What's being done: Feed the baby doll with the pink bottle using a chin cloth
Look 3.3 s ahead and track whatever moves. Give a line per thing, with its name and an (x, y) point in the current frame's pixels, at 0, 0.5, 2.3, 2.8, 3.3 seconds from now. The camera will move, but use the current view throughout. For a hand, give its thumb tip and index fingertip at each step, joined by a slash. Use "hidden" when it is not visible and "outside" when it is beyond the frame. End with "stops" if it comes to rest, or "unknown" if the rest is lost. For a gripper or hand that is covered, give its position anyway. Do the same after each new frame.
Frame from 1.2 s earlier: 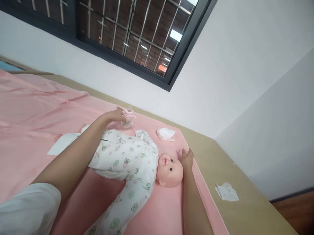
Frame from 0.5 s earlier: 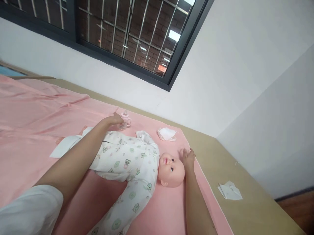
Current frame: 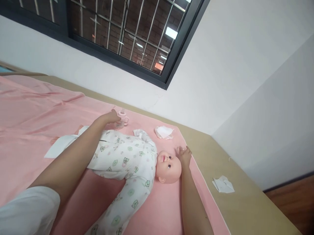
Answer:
left hand: (120, 121)/(115, 112) (125, 108)/(121, 100) unknown
right hand: (181, 145)/(186, 145) (179, 141)/(177, 142) unknown

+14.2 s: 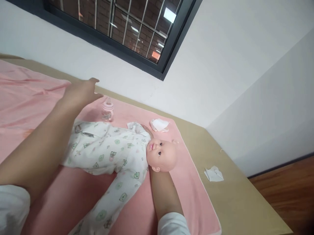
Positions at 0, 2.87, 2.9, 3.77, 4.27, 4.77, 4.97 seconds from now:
baby doll in white printed pajamas: (114, 148) (121, 158) stops
white chin cloth: (160, 124) (160, 124) (160, 124) (161, 134) (149, 140) (154, 133) (150, 143)
left hand: (102, 96)/(97, 81) (160, 126)/(149, 129) (158, 124)/(147, 127) (151, 130)/(154, 114) (150, 141)/(147, 138) (159, 133)/(159, 129) (156, 141)/(150, 139)
right hand: (140, 132)/(145, 131) (163, 132)/(162, 129) (163, 132)/(162, 129) (167, 129)/(159, 125) (161, 133)/(152, 128) (160, 129)/(161, 111) (167, 125)/(166, 114)

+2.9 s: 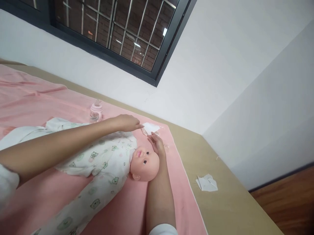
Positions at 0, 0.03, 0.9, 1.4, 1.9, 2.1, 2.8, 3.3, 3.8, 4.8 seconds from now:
white chin cloth: (151, 128) (151, 128) (147, 135) (131, 139) (134, 132) (130, 142) (135, 156) (134, 156) (136, 151) (138, 151)
left hand: (145, 127)/(135, 130) (143, 125)/(134, 128) (134, 129)/(140, 115) (128, 139)/(128, 137) (133, 128)/(135, 125) (132, 137)/(128, 136) (135, 151)/(131, 151) (133, 151)/(129, 150) (130, 146)/(130, 148) (135, 143)/(135, 148)
right hand: (152, 135)/(152, 132) (153, 134)/(152, 132) (151, 128)/(144, 125) (138, 130)/(128, 124) (136, 125)/(141, 108) (148, 124)/(150, 114) (153, 138)/(151, 136) stops

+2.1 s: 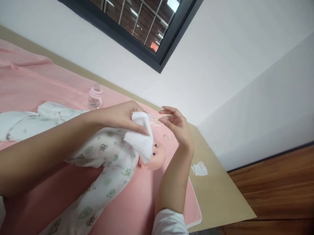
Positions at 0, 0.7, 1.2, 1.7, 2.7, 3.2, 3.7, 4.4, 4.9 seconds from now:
white chin cloth: (141, 136) (142, 148) (141, 148) (143, 143) (145, 142) (146, 143) (146, 148) (145, 145) (145, 142)
left hand: (149, 133)/(142, 132) (145, 144)/(141, 144) (142, 144)/(139, 143) (139, 139)/(139, 140) (144, 136)/(144, 140) (143, 137)/(141, 139) (140, 144)/(140, 146) (136, 139)/(140, 143) (140, 137)/(140, 139)
right hand: (161, 118)/(162, 107) (157, 129)/(154, 127) stops

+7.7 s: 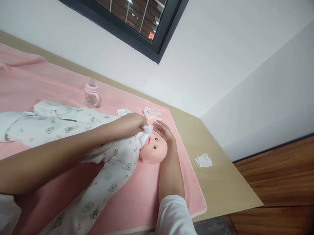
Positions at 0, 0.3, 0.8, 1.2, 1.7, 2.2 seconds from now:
white chin cloth: (145, 135) (145, 135) (144, 141) (145, 139) (142, 127) (138, 113)
left hand: (140, 129)/(141, 133) (140, 127)/(142, 133) (136, 134)/(149, 141) (134, 132)/(143, 139) (135, 119)/(142, 124) (139, 106)/(140, 113)
right hand: (159, 123)/(157, 120) (158, 123)/(157, 120) (158, 123)/(157, 120) (158, 124)/(157, 120) (161, 120)/(162, 117) (143, 116)/(145, 90)

